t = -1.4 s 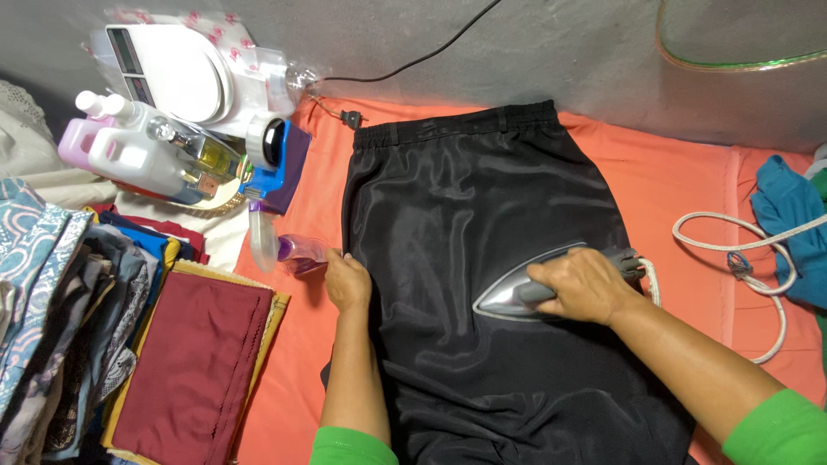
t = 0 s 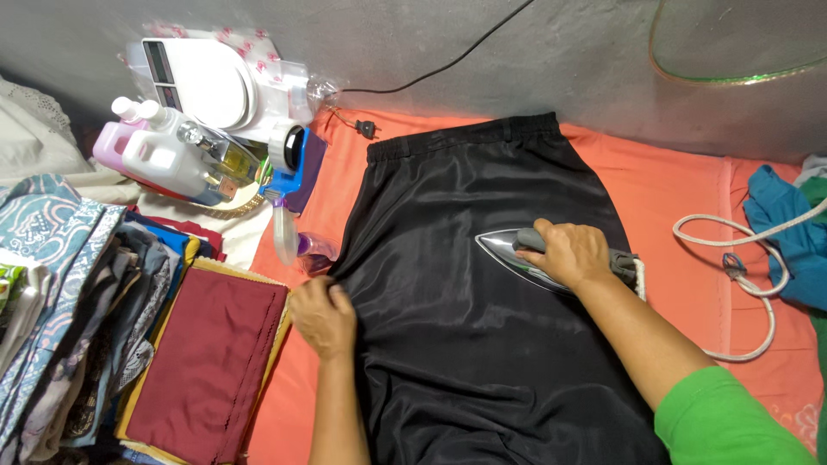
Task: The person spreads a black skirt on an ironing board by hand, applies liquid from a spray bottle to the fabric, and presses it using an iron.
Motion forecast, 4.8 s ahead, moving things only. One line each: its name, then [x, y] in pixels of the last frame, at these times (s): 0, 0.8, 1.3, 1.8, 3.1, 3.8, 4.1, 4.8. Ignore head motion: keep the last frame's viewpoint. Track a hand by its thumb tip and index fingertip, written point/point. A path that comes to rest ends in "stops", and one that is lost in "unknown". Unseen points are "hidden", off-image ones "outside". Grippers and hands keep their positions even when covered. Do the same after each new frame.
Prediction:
gray clothes iron: [553, 260] [500, 315] [581, 280] [554, 321] [457, 374] [456, 311] [449, 329] [495, 272]
purple spray bottle: [308, 248] [308, 248] [308, 248] [308, 248] [308, 248] [304, 241] [293, 239] [287, 241]
left hand: [342, 285]/[336, 284] [480, 415]/[460, 407] [510, 462]/[494, 409] outside/[502, 433] [333, 346]/[328, 339] [321, 252]/[287, 239] [312, 247]/[275, 240] [311, 268]/[278, 253]
right hand: [514, 263]/[540, 244] [469, 323]/[489, 296] [553, 274]/[584, 255] [515, 328]/[539, 305] [434, 390]/[448, 362] [430, 320]/[447, 300] [427, 344]/[440, 321] [460, 264]/[492, 255]

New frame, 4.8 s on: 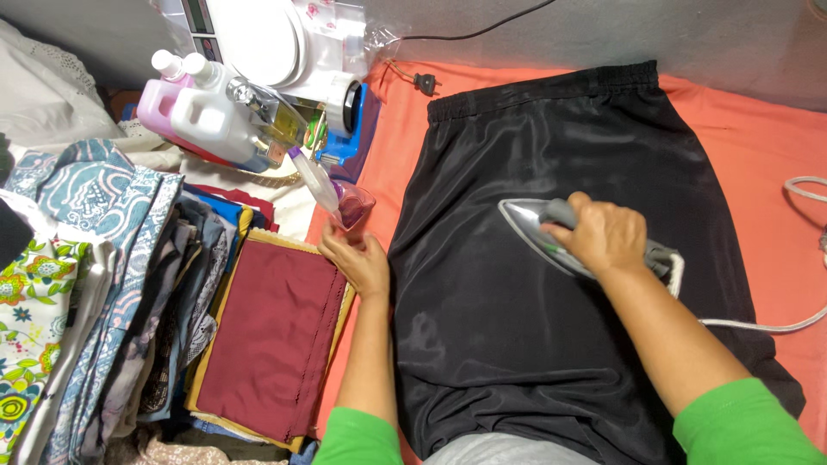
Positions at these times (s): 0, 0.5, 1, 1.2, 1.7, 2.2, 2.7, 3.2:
gray clothes iron: [578, 242] [545, 252] [508, 217] [493, 232] [462, 228] [454, 231] [442, 254] [443, 258]
left hand: [365, 235]/[332, 220] [406, 180]/[395, 179] [399, 180]/[389, 174] [389, 224]/[380, 218] [378, 256]/[376, 256] [383, 290]/[378, 296] [369, 290]/[367, 288] [370, 312]/[363, 304]
right hand: [536, 233]/[574, 223] [510, 257]/[536, 240] [473, 220]/[499, 205] [465, 240]/[483, 219] [439, 242]/[451, 218] [432, 247]/[441, 226] [424, 278]/[426, 254] [422, 277]/[427, 253]

